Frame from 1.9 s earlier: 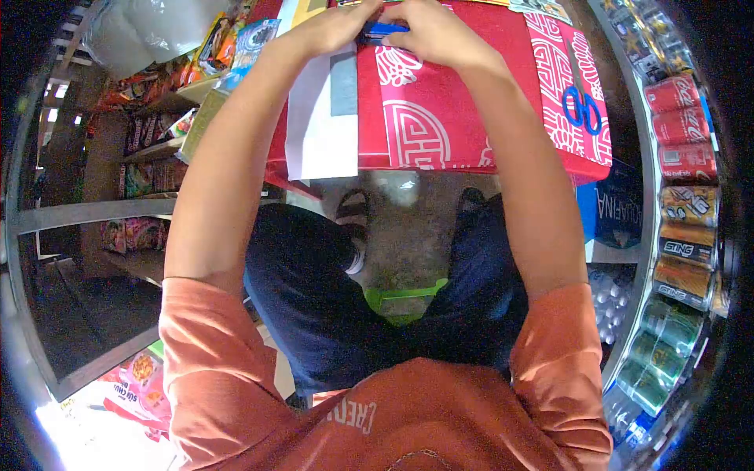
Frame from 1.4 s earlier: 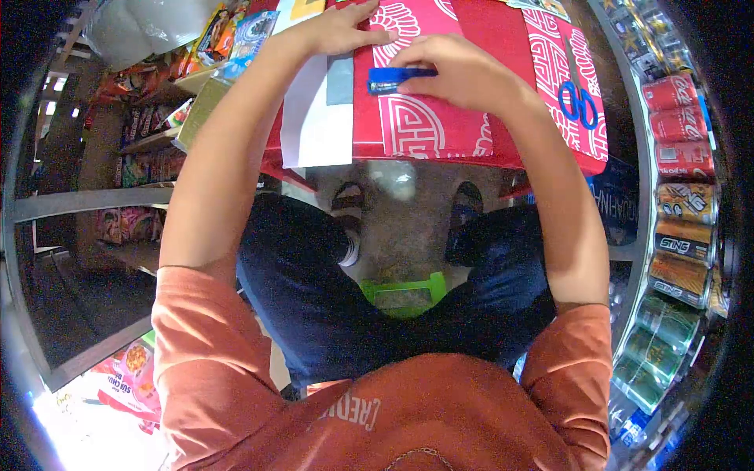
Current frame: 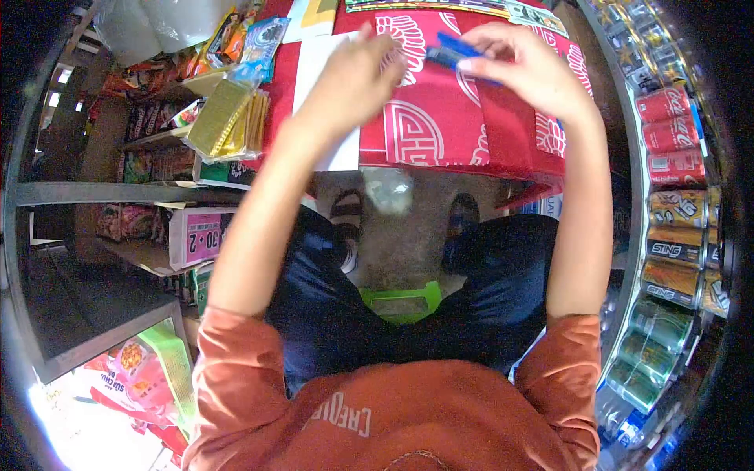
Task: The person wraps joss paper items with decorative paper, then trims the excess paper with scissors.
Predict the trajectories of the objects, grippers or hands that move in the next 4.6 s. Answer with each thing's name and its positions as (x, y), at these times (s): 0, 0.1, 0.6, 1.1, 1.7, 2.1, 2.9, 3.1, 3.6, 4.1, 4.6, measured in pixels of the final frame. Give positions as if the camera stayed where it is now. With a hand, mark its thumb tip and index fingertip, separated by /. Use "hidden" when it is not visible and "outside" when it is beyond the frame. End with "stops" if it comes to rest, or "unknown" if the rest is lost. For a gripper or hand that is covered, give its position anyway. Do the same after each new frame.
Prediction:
blue stapler: (463, 57) (464, 36) (397, 36) (490, 34) (487, 38) (482, 37) (466, 37) stops
white joss paper sheet with silver patch: (323, 82) (323, 82) (323, 82) (323, 82) (323, 82) (323, 82) (313, 98) (325, 99) (390, 93) (391, 90) (445, 77)
left hand: (406, 67)/(396, 45) (421, 110)/(413, 75) (428, 145)/(416, 100) (432, 143)/(419, 101) (429, 140)/(421, 101) (372, 92)/(375, 80) (279, 156)/(288, 142) (303, 152)/(300, 128) (373, 115)/(366, 84) (354, 103)/(352, 70) (387, 88)/(377, 55)
right hand: (464, 69)/(458, 55) (455, 53)/(453, 38) (401, 44)/(401, 27) (487, 39)/(499, 30) (471, 46)/(497, 15) (416, 28)/(434, 8) (308, 119)/(319, 109) (341, 102)/(343, 96) (397, 61)/(411, 89) (409, 59)/(424, 72) (493, 56)/(492, 65)

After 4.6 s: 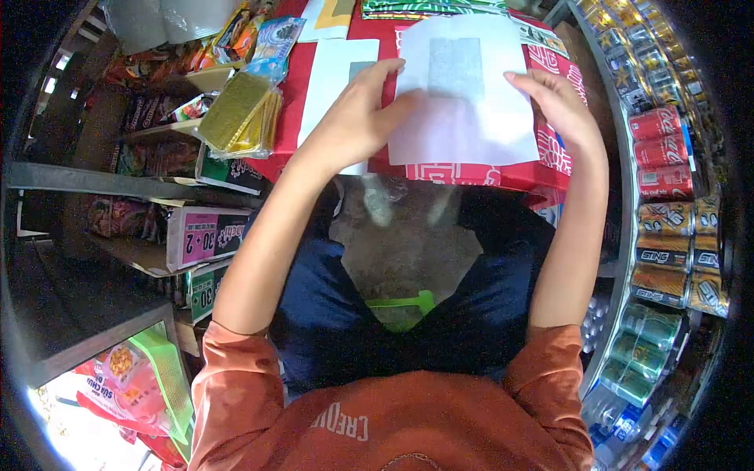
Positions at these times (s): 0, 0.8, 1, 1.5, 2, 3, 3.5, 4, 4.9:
white joss paper sheet with silver patch: (462, 92) (445, 97) (444, 98) (446, 103) (448, 105) (446, 110) (444, 114) (440, 106) (418, 93)
left hand: (409, 97)/(400, 64) (403, 72)/(414, 66) (402, 69)/(416, 66) (416, 82)/(428, 78) (417, 83)/(430, 79) (427, 63)/(432, 64) (422, 62)/(424, 63) (411, 52)/(410, 49) (357, 29)/(363, 37)
right hand: (508, 75)/(503, 83) (494, 48)/(476, 63) (492, 53)/(486, 58) (483, 55)/(477, 62) (467, 60)/(482, 55) (460, 63)/(451, 48) (459, 70)/(450, 60) (443, 91)/(437, 73) (440, 137)/(439, 127)

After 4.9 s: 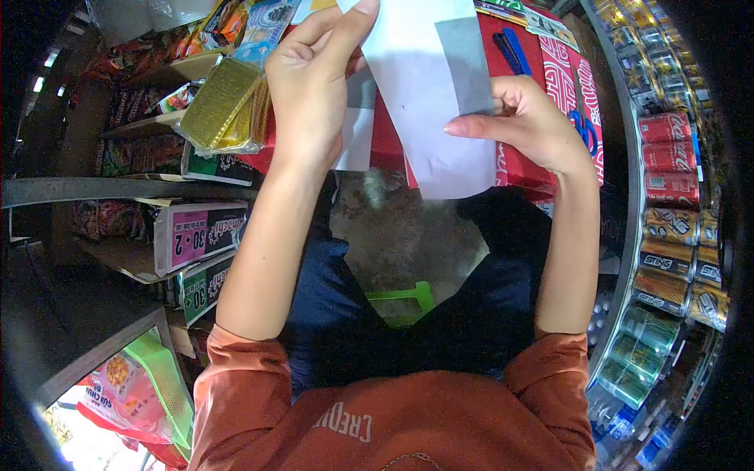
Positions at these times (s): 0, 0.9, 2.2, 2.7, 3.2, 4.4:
white joss paper sheet with silver patch: (434, 85) (458, 115) (462, 118) (463, 110) (465, 104) (457, 99)
left hand: (364, 7)/(370, 18) (437, 48)/(437, 40) (429, 42)/(431, 33) (409, 23)/(411, 27) (420, 16)/(424, 26) (410, 19)/(412, 26)
right hand: (454, 134)/(451, 122) (475, 53)/(469, 42) (478, 58)/(472, 45) (507, 41)/(494, 29) (519, 31)/(503, 23) (512, 36)/(502, 30)

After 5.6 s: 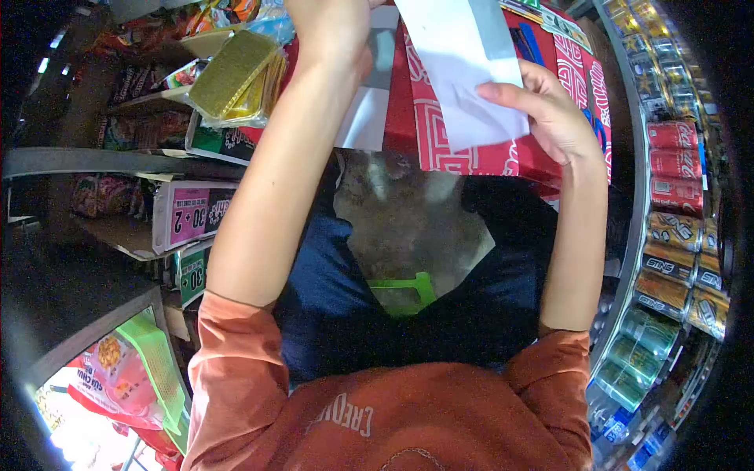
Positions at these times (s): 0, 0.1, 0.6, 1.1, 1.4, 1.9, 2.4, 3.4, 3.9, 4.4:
white joss paper sheet with silver patch: (457, 49) (461, 34) (450, 14) (442, 12) (452, 10) (439, 13) (421, 27) (499, 43) (508, 46) (534, 62)
right hand: (482, 94)/(466, 74) (486, 87)/(471, 68) (470, 78)/(472, 95) (475, 72)/(482, 92) (475, 71)/(478, 86) (450, 77)/(452, 76) (476, 163)/(452, 102) (522, 37)/(512, 21) (529, 27)/(511, 11) (540, 17)/outside

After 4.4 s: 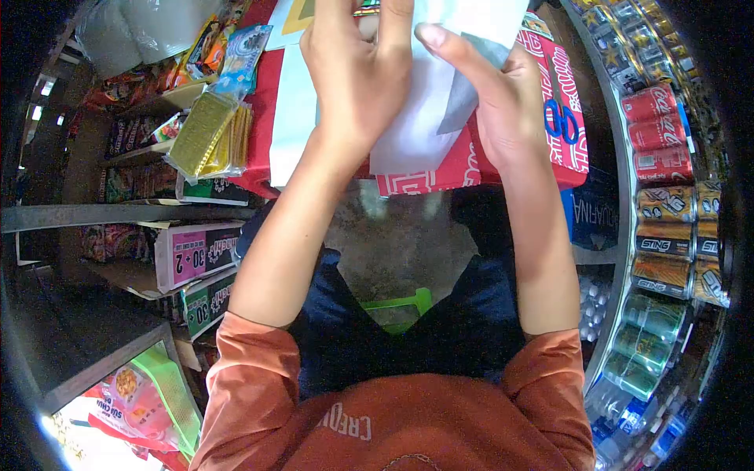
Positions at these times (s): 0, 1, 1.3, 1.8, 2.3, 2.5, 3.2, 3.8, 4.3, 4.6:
white joss paper sheet with silver patch: (445, 73) (453, 75) (451, 75) (443, 76) (449, 86) (453, 88) (418, 87) (403, 68) (399, 74) (387, 69)
right hand: (435, 25)/(420, 9) (450, 12)/(442, 3) (470, 8)/(451, 5) (485, 7)/(467, 21) (496, 7)/(473, 16) (517, 3)/(490, 5) (439, 46)/(434, 39) (403, 103)/(400, 95) (401, 123)/(394, 102) (403, 148)/(394, 122)

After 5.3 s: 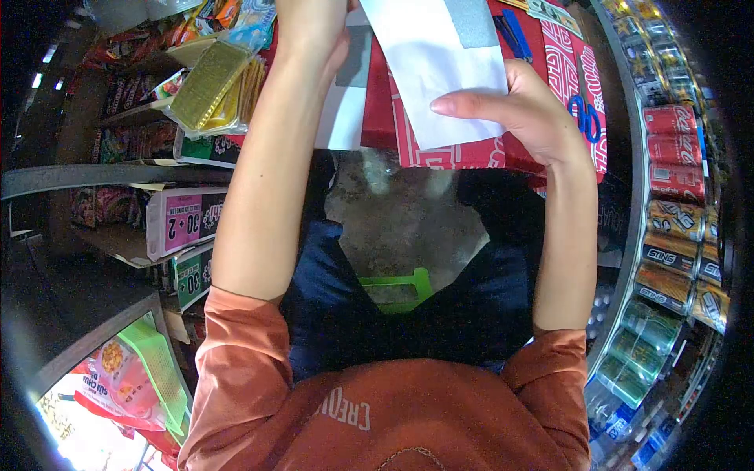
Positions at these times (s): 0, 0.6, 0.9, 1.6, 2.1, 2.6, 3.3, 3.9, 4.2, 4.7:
blue stapler: (514, 35) (514, 35) (514, 35) (515, 36) (512, 41) (440, 29) (480, 43) (451, 25) (486, 31) (457, 34)
white joss paper sheet with silver patch: (434, 29) (466, 14) (453, 11) (422, 56) (420, 60) (416, 70) (424, 60) (419, 71) (420, 69) (413, 38)
left hand: outside outside outside (419, 15)/(396, 15) (410, 20)/(392, 29) (416, 29)/(395, 36) (410, 28)/(391, 35) (413, 33)/(394, 41) (405, 31)/(391, 40) (386, 5)/(378, 24)
right hand: (443, 107)/(431, 88) (441, 59)/(432, 48) (440, 57)/(427, 50) (508, 42)/(530, 34) (500, 31)/(525, 19) (432, 40)/outside (468, 54)/(494, 15) (446, 37)/outside (474, 40)/(502, 8) (453, 45)/outside

